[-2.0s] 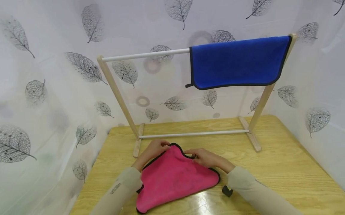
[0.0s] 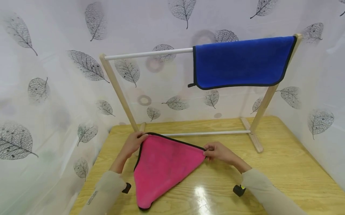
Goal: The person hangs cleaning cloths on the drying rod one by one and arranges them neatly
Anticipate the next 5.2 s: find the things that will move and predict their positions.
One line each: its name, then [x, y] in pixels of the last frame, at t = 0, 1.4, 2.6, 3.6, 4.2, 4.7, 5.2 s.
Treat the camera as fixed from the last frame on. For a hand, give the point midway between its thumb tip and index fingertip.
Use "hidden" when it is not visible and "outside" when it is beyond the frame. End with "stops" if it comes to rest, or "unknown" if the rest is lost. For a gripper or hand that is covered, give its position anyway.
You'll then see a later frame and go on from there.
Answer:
pink cloth with black trim: [164, 166] [167, 149] [162, 132] [158, 114] [154, 96] [150, 85] [149, 77]
left hand: [148, 135] [134, 124] [122, 111] [114, 91] [108, 73] [104, 60] [103, 52]
right hand: [203, 155] [205, 130] [195, 110] [192, 86] [189, 65] [186, 51] [186, 43]

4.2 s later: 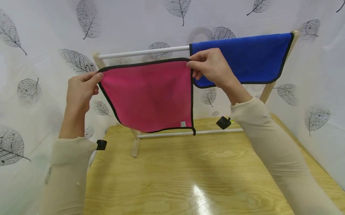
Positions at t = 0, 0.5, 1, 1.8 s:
pink cloth with black trim: [150, 96] [147, 84] [145, 76] hidden
left hand: [102, 72] [98, 59] [96, 51] unknown
right hand: [186, 63] [183, 49] [182, 40] unknown

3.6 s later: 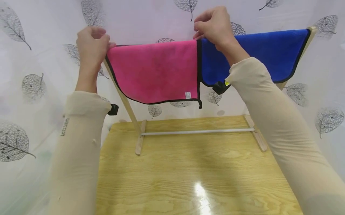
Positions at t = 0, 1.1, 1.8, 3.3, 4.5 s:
pink cloth with black trim: [156, 69] [159, 68] [160, 68] [160, 65] [159, 63]
left hand: [107, 33] [125, 46] [123, 48] [124, 54] [122, 48]
right hand: [193, 24] [184, 42] stops

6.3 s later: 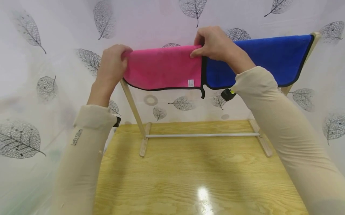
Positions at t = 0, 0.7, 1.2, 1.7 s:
left hand: [127, 52] [111, 48] [118, 62] unknown
right hand: [193, 50] [201, 30] [215, 49] unknown

